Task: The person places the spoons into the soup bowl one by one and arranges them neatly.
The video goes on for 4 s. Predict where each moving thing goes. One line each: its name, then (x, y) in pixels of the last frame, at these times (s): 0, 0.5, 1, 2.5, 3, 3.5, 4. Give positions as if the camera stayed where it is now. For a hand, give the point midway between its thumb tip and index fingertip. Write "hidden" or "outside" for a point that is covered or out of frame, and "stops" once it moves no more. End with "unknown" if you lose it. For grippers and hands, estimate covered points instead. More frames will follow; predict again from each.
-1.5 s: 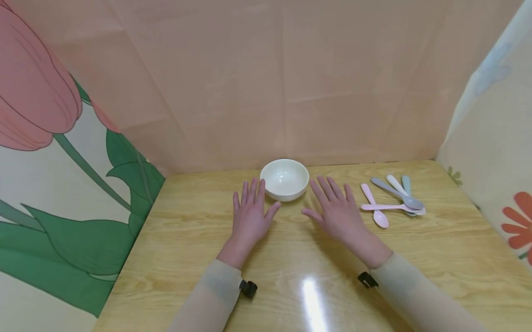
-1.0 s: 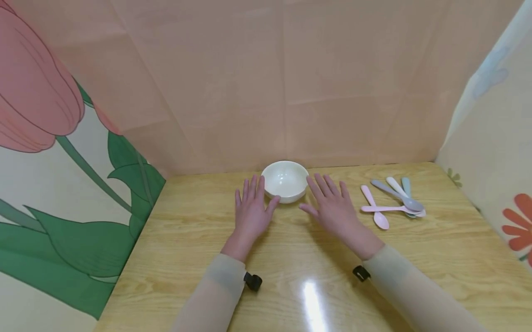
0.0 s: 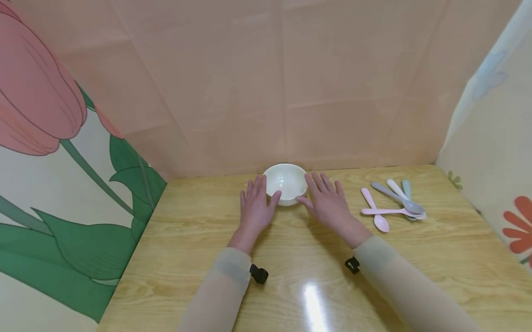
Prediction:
white soup bowl: (285, 184) (285, 184) (285, 184) (287, 192) (288, 197) (289, 200) (290, 202)
right hand: (313, 186) (310, 183) (310, 185) (315, 196) (317, 201) (319, 206) (319, 210)

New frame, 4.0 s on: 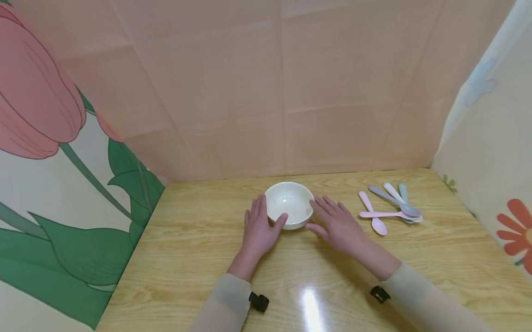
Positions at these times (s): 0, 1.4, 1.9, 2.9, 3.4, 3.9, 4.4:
right hand: (318, 213) (374, 199) (388, 204) (394, 212) (393, 211) (391, 212) (390, 215)

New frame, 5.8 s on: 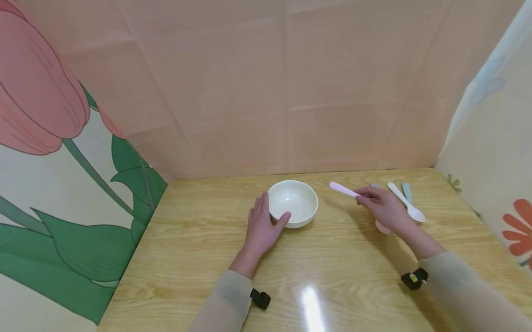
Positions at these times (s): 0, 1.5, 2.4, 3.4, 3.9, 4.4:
pink plastic spoon: (358, 196) (334, 183) (313, 181) (294, 193) (289, 196) (288, 199)
right hand: (365, 195) (343, 182) (322, 179) (303, 191) (299, 195) (298, 197)

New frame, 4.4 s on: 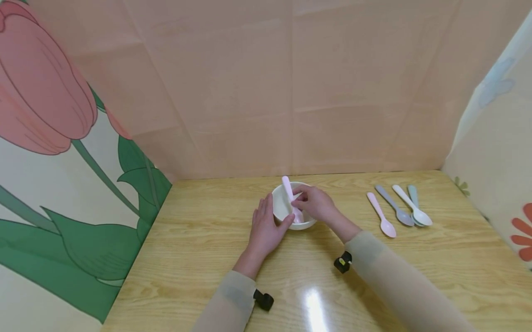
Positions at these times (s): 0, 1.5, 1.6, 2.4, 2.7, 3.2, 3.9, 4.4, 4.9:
right hand: (302, 199) (307, 191) (309, 190) (334, 186) (345, 185) (367, 186) (388, 191) (391, 196) (390, 199)

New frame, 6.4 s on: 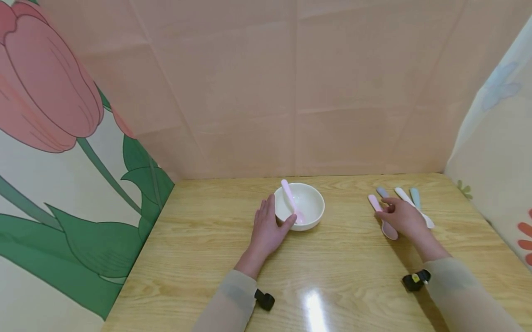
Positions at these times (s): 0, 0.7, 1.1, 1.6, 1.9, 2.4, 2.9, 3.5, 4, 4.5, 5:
pink plastic spoon: (382, 217) (382, 215) (380, 210) (374, 204) (369, 202) (362, 196) (349, 191) (329, 188) (315, 189) (305, 191) (301, 195)
right hand: (391, 207) (389, 204) (387, 198) (382, 192) (378, 188) (371, 182) (358, 177) (338, 174) (323, 176) (314, 178) (309, 182)

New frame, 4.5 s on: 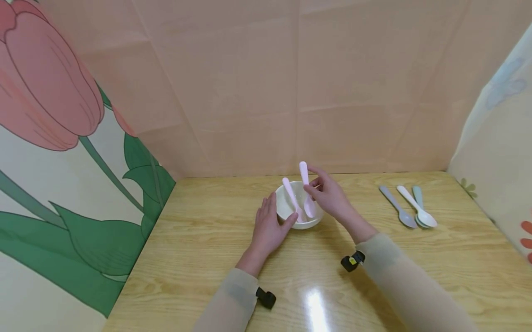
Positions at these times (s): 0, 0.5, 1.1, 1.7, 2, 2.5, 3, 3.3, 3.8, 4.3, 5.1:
pink plastic spoon: (307, 190) (302, 194) (300, 196) (299, 197) stops
right hand: (316, 177) (310, 181) (308, 182) (307, 183) (308, 184) (307, 187) (308, 186) (308, 185) (317, 182) (331, 182) (359, 183)

